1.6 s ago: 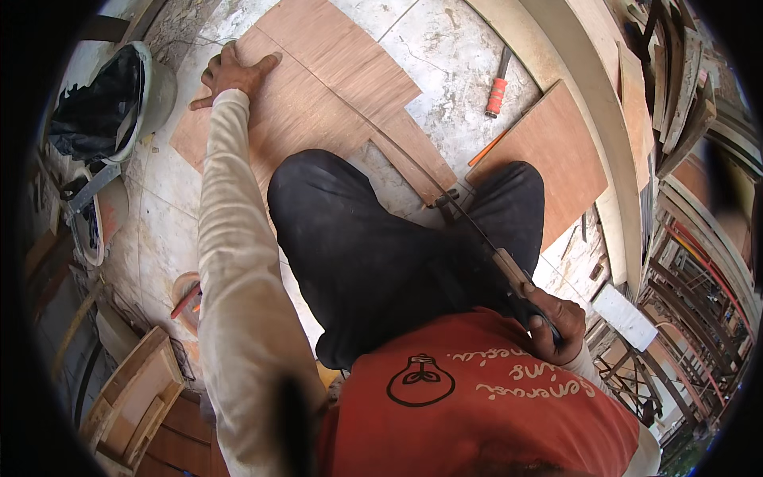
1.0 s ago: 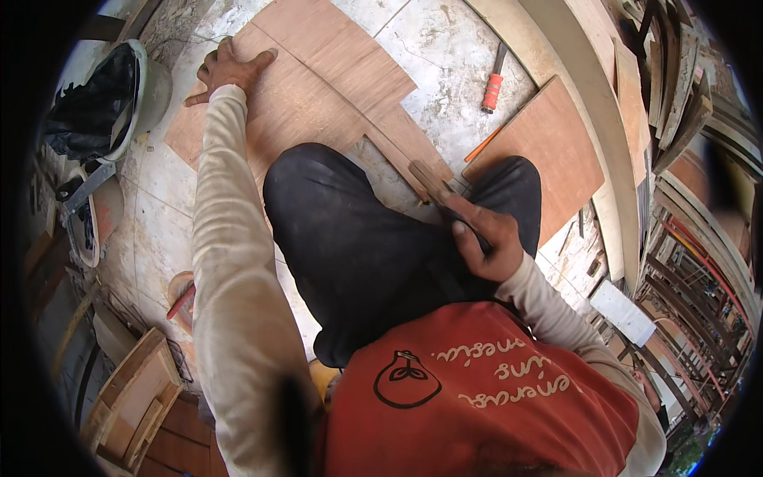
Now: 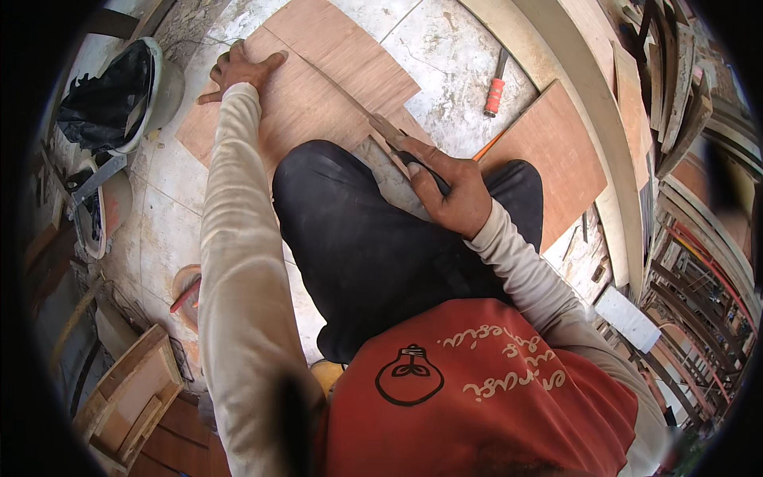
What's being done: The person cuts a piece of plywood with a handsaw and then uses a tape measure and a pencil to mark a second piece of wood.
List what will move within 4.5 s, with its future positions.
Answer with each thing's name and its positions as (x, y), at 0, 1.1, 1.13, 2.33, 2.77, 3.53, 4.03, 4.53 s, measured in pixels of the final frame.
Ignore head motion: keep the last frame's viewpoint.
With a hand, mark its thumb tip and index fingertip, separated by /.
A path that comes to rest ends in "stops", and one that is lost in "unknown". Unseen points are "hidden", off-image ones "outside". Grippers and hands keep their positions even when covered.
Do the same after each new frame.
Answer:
handsaw with wood and black handle: (372, 118) (436, 195) (462, 216) (384, 133) (396, 148) (480, 236) (368, 129) (358, 136)
small square plywood piece: (284, 114) (274, 124) (273, 124) hidden (276, 116) (272, 124) (265, 121) (231, 117)
left hand: (283, 59)/(236, 44) (267, 69)/(222, 58) (268, 68)/(223, 57) unknown
right hand: (424, 178)/(410, 152) (503, 269)/(485, 239) (514, 280)/(497, 250) (442, 204)/(428, 176) (461, 213)/(443, 187) (529, 300)/(516, 271) (408, 176)/(399, 142) (381, 178)/(371, 143)

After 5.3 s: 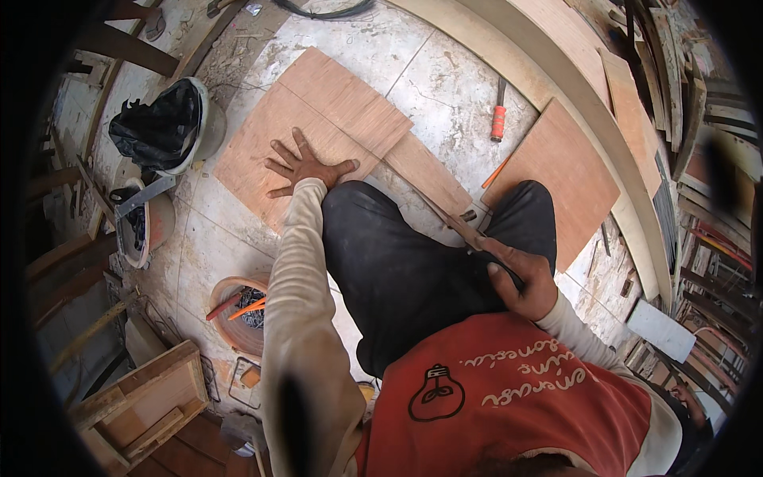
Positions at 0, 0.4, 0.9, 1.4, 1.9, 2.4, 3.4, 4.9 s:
handsaw with wood and black handle: (446, 217) (394, 166) (408, 183) (435, 207) (459, 221) (480, 242) stops
right hand: (492, 265)/(480, 235) (448, 217)/(436, 193) (463, 234)/(449, 208) (485, 253)/(469, 226) (502, 272)/(488, 245) (527, 295)/(511, 270) (532, 303)/(518, 277) (524, 288)/(512, 267)

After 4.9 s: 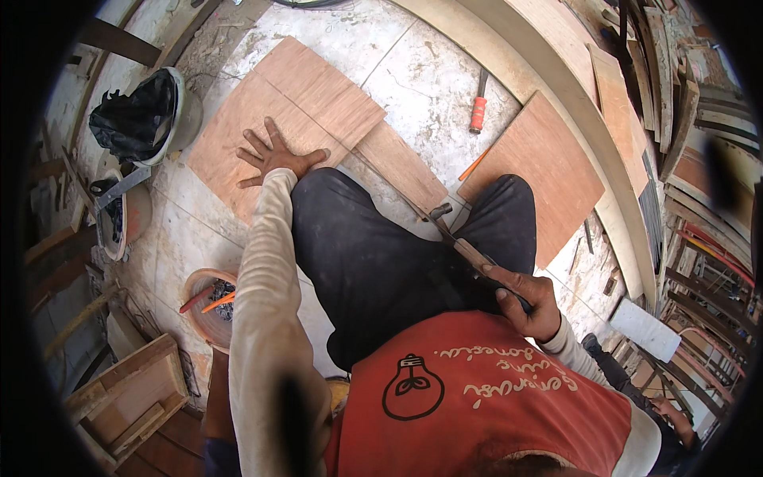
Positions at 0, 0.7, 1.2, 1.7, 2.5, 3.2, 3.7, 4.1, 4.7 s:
handsaw with wood and black handle: (451, 235) (418, 194) (446, 200) (497, 199) (410, 144) stops
small square plywood piece: (256, 147) (258, 144) (256, 144) (255, 143) (221, 135) (248, 53) (497, 152) (515, 185) (527, 191)
large plywood panel: (539, 171) (539, 171) (539, 171) (539, 171) (539, 171) (538, 176) (569, 186) stops
left hand: (326, 157)/(265, 121) (317, 159)/(258, 124) (319, 156)/(262, 121) (308, 153)/(254, 127) (216, 188)/(219, 200) (199, 107)/(195, 109) (458, 164)/(455, 163) (487, 189)/(482, 186) (503, 200)/(493, 178)
right hand: (496, 284)/(482, 262) (447, 243)/(433, 219) (471, 250)/(453, 223) (500, 261)/(493, 229) (482, 177)/(484, 160) (527, 240)/(527, 233) (566, 231)/(544, 209) (558, 252)/(549, 236) (560, 247)/(555, 235)

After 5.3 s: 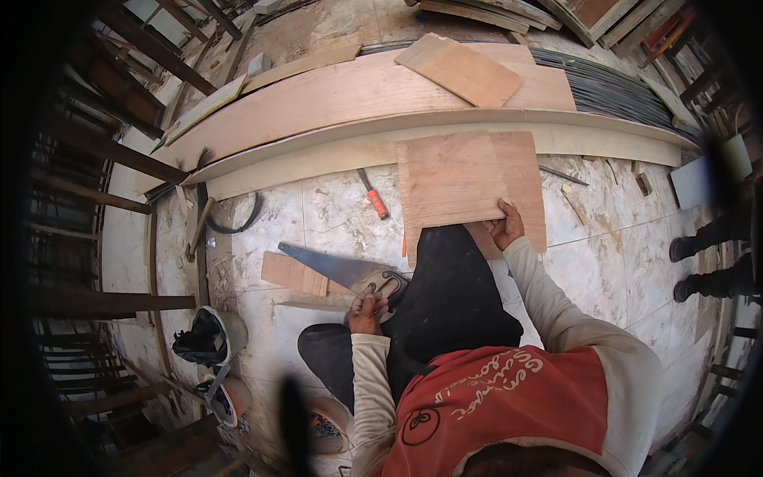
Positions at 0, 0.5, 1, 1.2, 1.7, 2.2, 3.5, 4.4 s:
small square plywood piece: (452, 180) (469, 186) (459, 184) (474, 183) (458, 208) (459, 225) (300, 359) (301, 359)
large plywood panel: (515, 185) (515, 185) (484, 198) (490, 193) (467, 197) (468, 217) (307, 365) (344, 363)
left hand: (371, 294)/(372, 288) (377, 300)/(379, 293) (376, 306)/(376, 299) (380, 304)/(379, 297) (365, 299)/(366, 306) (353, 293)/(356, 290) (324, 402)/(312, 395) (316, 401)/(319, 393)
right hand: (500, 198)/(497, 193) (520, 215)/(530, 212) (533, 239)/(530, 247) (528, 236)/(520, 241) (530, 235)/(525, 231) (548, 262)/(541, 252) (412, 253)/(413, 234) (323, 321)/(321, 315)

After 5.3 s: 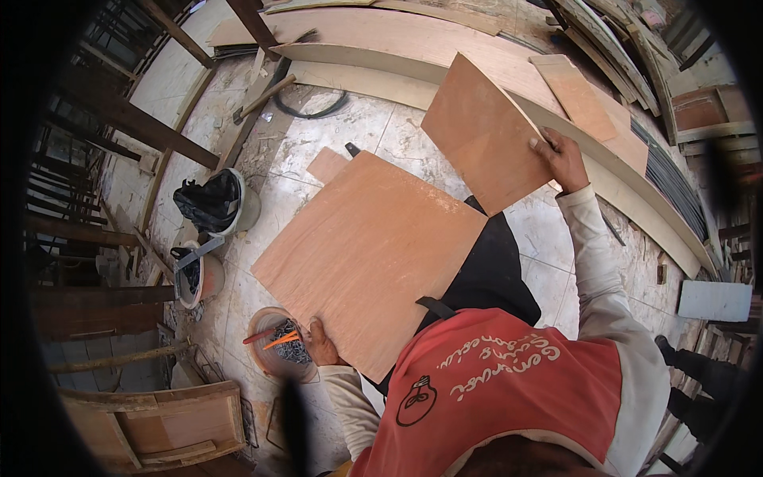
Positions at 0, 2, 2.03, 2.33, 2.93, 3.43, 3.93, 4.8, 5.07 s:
small square plywood piece: (489, 134) (540, 205) stops
large plywood panel: (367, 256) (339, 253) (345, 255) (359, 254) (355, 255) (352, 254) (343, 248) (345, 234) (329, 191)
orange pencil: hidden (506, 202) (508, 203) (460, 205) (451, 194) (425, 226) (399, 254) (475, 193) (470, 206)
left hand: (315, 320)/(308, 309) (292, 318)/(307, 305) (293, 317)/(308, 305) (301, 316)/(315, 303) (323, 301)/(322, 288) (338, 301)/(333, 285) (342, 291)/(335, 277) (292, 279)/(296, 267) (254, 258)/(268, 247)
right hand: (533, 142)/(535, 130) (499, 207)/(494, 215) (500, 208)/(494, 216) (452, 221)/(450, 230) (446, 210)/(450, 218) (427, 247)/(438, 235) (393, 279)/(386, 260) (456, 207)/(445, 203) (467, 224)/(465, 218)

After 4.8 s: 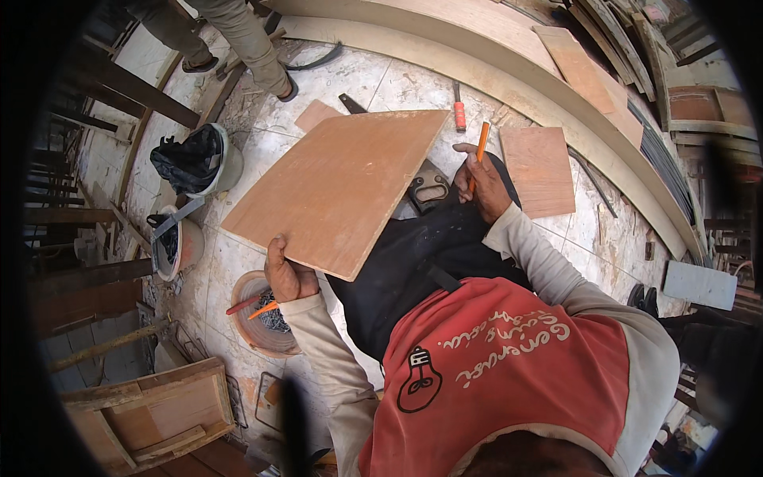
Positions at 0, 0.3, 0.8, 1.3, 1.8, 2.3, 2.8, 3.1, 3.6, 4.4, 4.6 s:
large plywood panel: (337, 187) (320, 141) (322, 184) (345, 203) (386, 188) (378, 180) stops
orange pencil: (480, 148) (471, 164) (455, 214) (502, 220) (543, 226) (497, 199) (466, 222) (445, 244) (513, 212) (513, 221) (515, 223)
black tape measure with yellow tape: hidden hidden hidden hidden (524, 235) (471, 205) (440, 231) (444, 249) (516, 216) (513, 224) (514, 227)
left hand: (281, 235)/(285, 222) (238, 212)/(253, 199) (247, 256)/(267, 240) (298, 273)/(308, 259) (418, 246)/(436, 246) (472, 227)/(455, 197) (419, 237)/(419, 223) (420, 234)/(424, 231) (252, 221)/(256, 225) (273, 232)/(275, 234) (273, 232)/(274, 237)
right hand: (465, 158)/(450, 155) (469, 180)/(465, 175) (468, 219)/(463, 213) (498, 224)/(500, 223) (524, 225)/(526, 228) (484, 204)/(472, 189) (448, 249)/(456, 214) (440, 273)/(432, 224) (513, 237)/(497, 210) (515, 244)/(502, 224) (516, 248)/(504, 229)

